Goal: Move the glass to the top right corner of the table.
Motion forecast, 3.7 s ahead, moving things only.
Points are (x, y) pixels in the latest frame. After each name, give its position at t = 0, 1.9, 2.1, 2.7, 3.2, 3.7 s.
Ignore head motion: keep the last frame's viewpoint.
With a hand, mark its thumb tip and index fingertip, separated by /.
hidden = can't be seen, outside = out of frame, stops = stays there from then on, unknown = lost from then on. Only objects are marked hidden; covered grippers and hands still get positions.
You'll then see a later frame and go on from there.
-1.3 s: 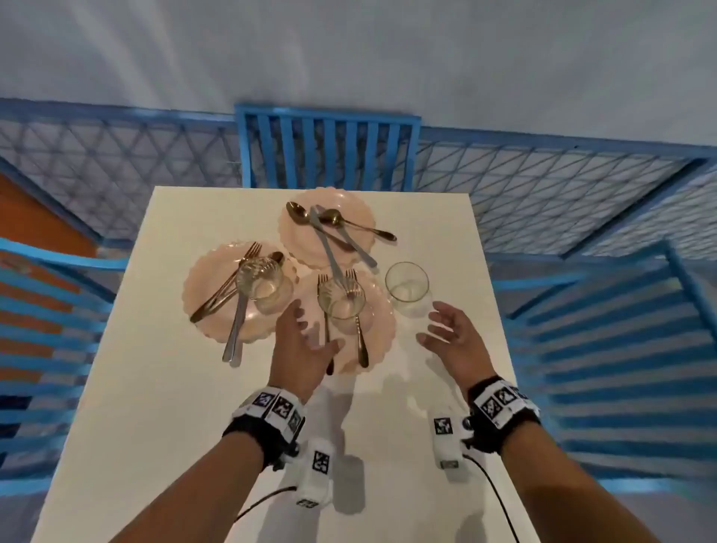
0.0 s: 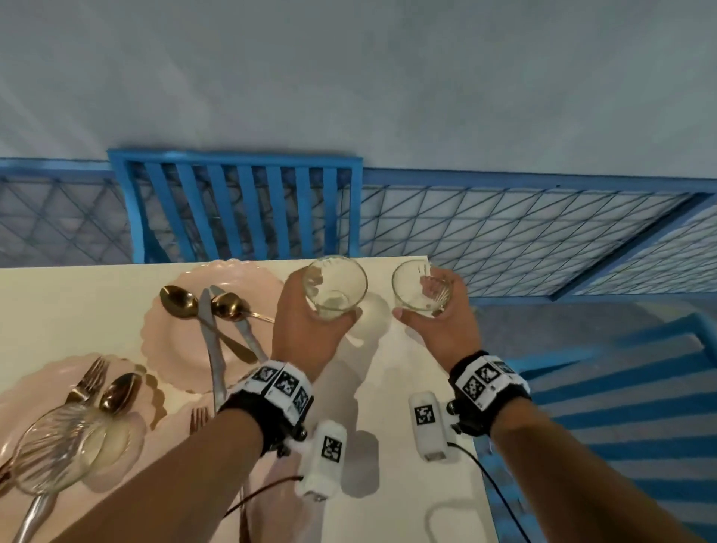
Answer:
clear ribbed glass: (335, 287) (366, 270) stops
clear ribbed glass: (421, 288) (416, 268) stops

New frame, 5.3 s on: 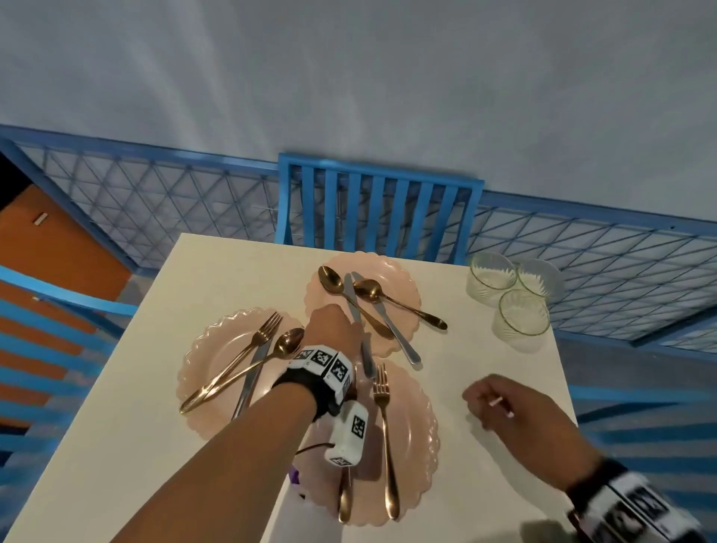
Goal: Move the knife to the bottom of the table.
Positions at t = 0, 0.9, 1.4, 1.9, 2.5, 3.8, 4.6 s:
silver table knife: (358, 322) (336, 334) (276, 414) (145, 400) (160, 411) hidden hidden
silver table knife: (389, 322) (405, 335) (280, 420) (147, 404) (159, 413) hidden hidden
silver table knife: (252, 376) (252, 376) (252, 376) (239, 408) (261, 423) hidden hidden

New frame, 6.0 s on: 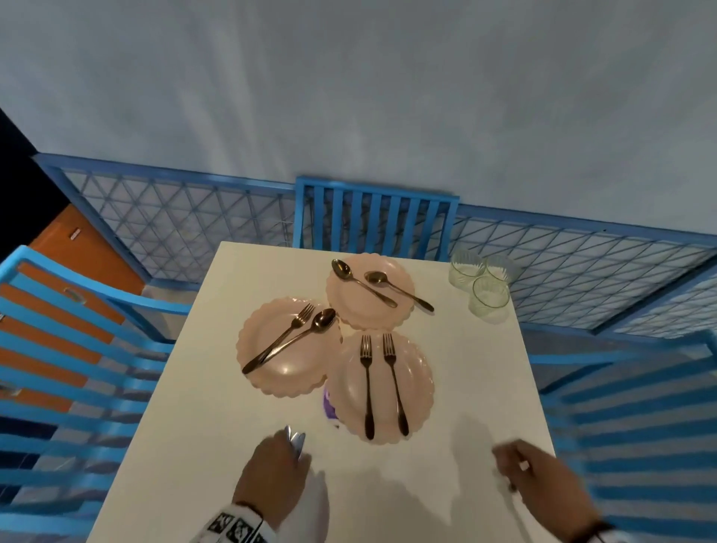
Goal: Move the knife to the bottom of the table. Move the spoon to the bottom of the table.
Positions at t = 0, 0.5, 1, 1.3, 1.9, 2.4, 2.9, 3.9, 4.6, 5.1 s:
gold spoon: (362, 283) (363, 283) (357, 283) (362, 286) (280, 335) (231, 343) (247, 343) hidden hidden hidden
gold spoon: (399, 290) (397, 288) (397, 288) (398, 294) (283, 337) (233, 344) (250, 344) hidden hidden hidden
gold spoon: (292, 339) (292, 339) (292, 339) (292, 339) (292, 339) (297, 340) (268, 347) hidden hidden hidden

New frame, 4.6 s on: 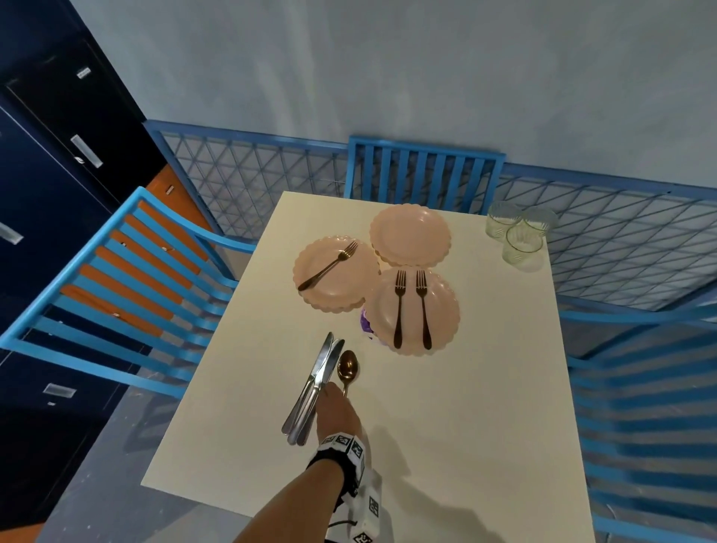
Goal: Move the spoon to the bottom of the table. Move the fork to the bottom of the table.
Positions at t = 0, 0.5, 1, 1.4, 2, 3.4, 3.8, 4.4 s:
gold fork: (399, 309) (399, 309) (399, 309) (399, 308) (377, 298) (295, 268) (324, 286) hidden
gold fork: (425, 309) (425, 309) (425, 309) (424, 311) (388, 302) (298, 271) (326, 288) hidden
gold fork: (328, 266) (328, 266) (328, 266) (328, 266) (328, 266) (308, 265) (325, 280) hidden

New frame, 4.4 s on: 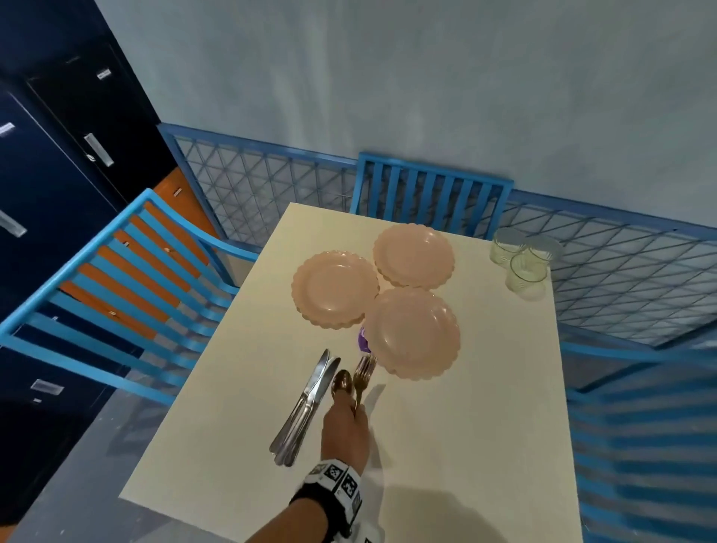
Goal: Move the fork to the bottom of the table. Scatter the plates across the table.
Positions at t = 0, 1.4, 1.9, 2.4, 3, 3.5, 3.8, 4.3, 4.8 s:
pink scalloped plate: (335, 289) (335, 289) (335, 289) (334, 289) (346, 283) (341, 268) (353, 277) (443, 338) (447, 356)
pink scalloped plate: (411, 333) (411, 333) (411, 333) (407, 331) (346, 279) (341, 267) (353, 275) (448, 339) (454, 359)
pink scalloped plate: (413, 256) (413, 256) (413, 256) (413, 256) (413, 256) (413, 255) (422, 265) (496, 391) (511, 429)

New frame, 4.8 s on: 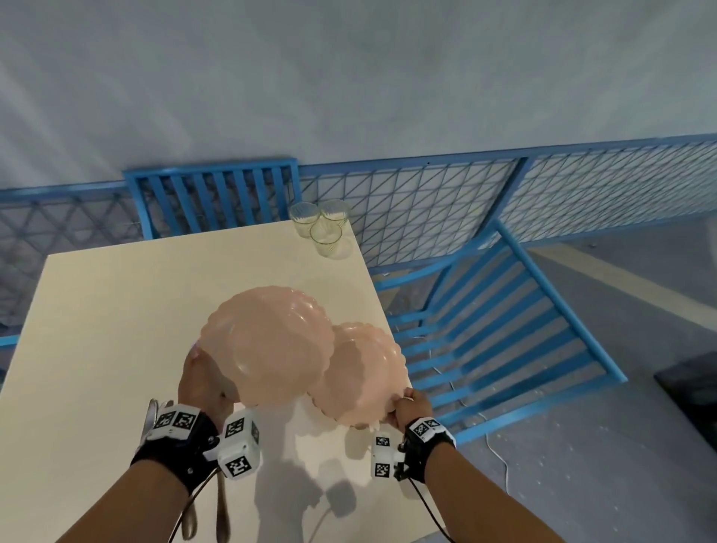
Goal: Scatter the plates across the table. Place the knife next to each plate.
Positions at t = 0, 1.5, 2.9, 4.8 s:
pink scalloped plate: (267, 345) (96, 294) hidden (43, 424)
pink scalloped plate: (267, 345) (230, 256) (230, 263) (230, 263)
pink scalloped plate: (357, 374) (364, 352) stops
left hand: (241, 349)/(232, 355) (40, 316)/(57, 305) unknown
right hand: (394, 399)/(396, 394) (260, 277)/(265, 274) unknown

